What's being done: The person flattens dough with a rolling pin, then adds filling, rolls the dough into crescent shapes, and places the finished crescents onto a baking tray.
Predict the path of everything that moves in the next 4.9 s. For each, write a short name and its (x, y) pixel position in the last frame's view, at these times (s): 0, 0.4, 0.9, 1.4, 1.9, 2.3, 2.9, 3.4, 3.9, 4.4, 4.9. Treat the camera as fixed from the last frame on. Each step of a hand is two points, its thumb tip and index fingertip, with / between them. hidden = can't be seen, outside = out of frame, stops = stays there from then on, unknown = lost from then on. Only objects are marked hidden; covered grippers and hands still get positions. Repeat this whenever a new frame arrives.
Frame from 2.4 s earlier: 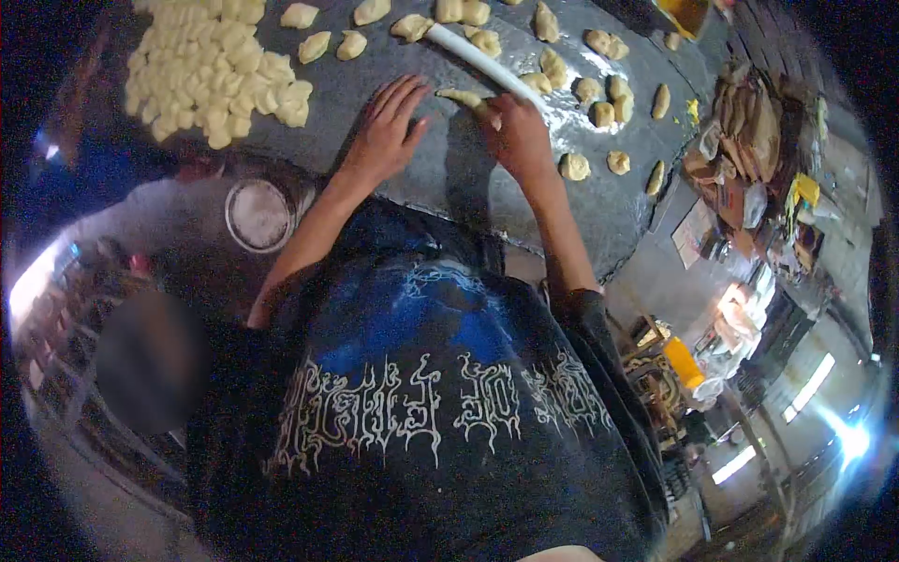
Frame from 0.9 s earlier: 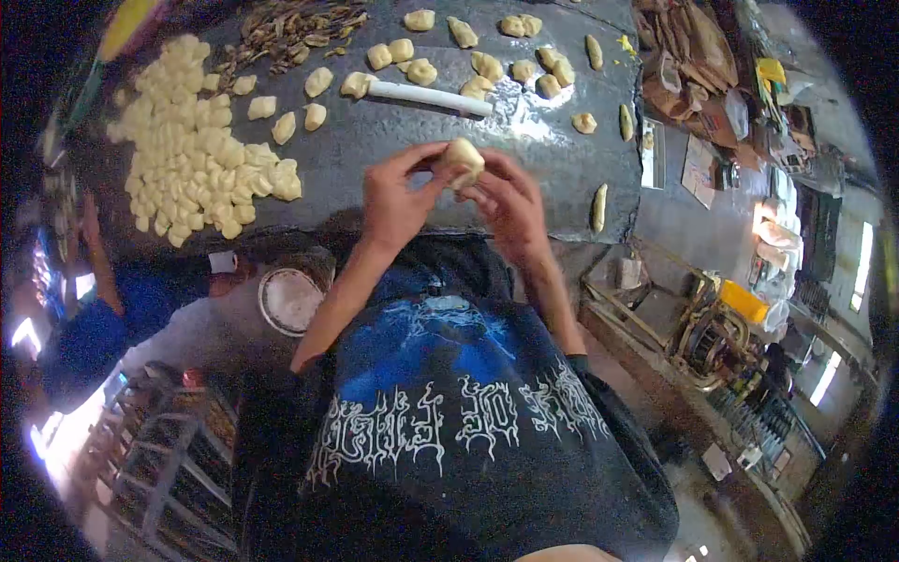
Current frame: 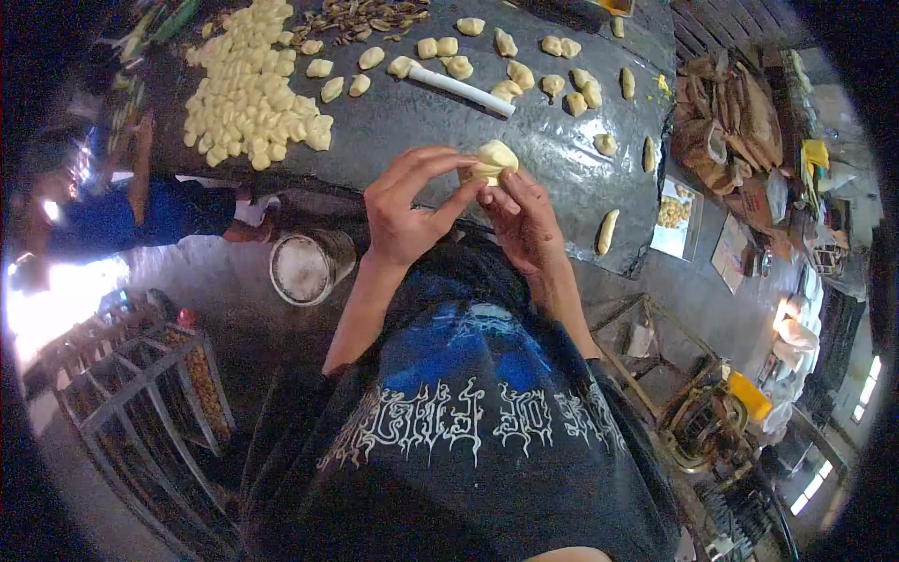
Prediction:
soft piece of dough: (493, 162) (475, 132) (447, 64) (479, 94) (564, 140) (591, 139) (474, 58) (387, 20) outside outside outside
left hand: (472, 178)/(466, 160) (441, 139)/(443, 120) (352, 99)/(354, 88) (441, 105)/(426, 86) (492, 154)/(492, 142) (383, 226)/(355, 196) (471, 60)/(458, 59) (386, 8)/outside outside (335, 24)/(340, 14) outside
right hand: (507, 172)/(484, 160) (492, 133)/(472, 127) (456, 57)/(446, 55) (497, 87)/(476, 76) (597, 146)/(574, 127) (615, 149)/(592, 128) (447, 70)/(437, 70) outside outside outside outside

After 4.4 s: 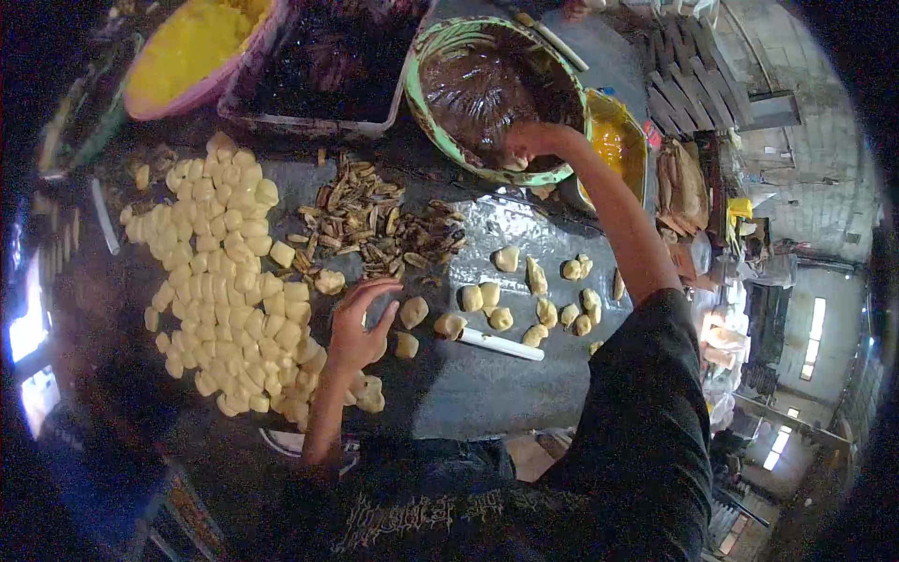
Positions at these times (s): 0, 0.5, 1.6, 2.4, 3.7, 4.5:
soft piece of dough: (517, 157) (559, 307) (370, 379) (357, 321) (601, 490) (488, 396)
brown banana slice: hidden hidden (423, 297) (381, 250) hidden hidden
left hand: (394, 304)/(397, 286) (497, 339)/(512, 321) (361, 412)/(357, 376) (310, 341)/(343, 304) (606, 502)/(611, 475) (482, 395)/(481, 380)
right hand: (508, 153)/(501, 154) (618, 299)/(563, 313) (436, 298)/(434, 284) (401, 265)/(396, 247) (621, 498)/(630, 495) (507, 388)/(519, 380)

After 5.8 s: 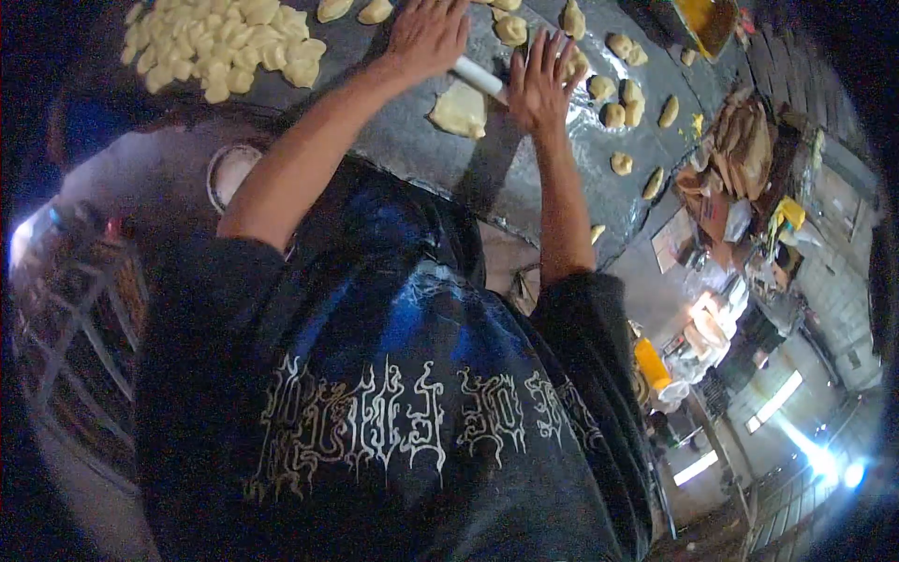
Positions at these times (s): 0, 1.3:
soft piece of dough: (461, 111) (462, 92)
white rolling pin: (480, 77) (491, 47)
left hand: (467, 21)/outside (446, 81)/(462, 63)
right hand: (517, 60)/(548, 32) (485, 101)/(497, 81)

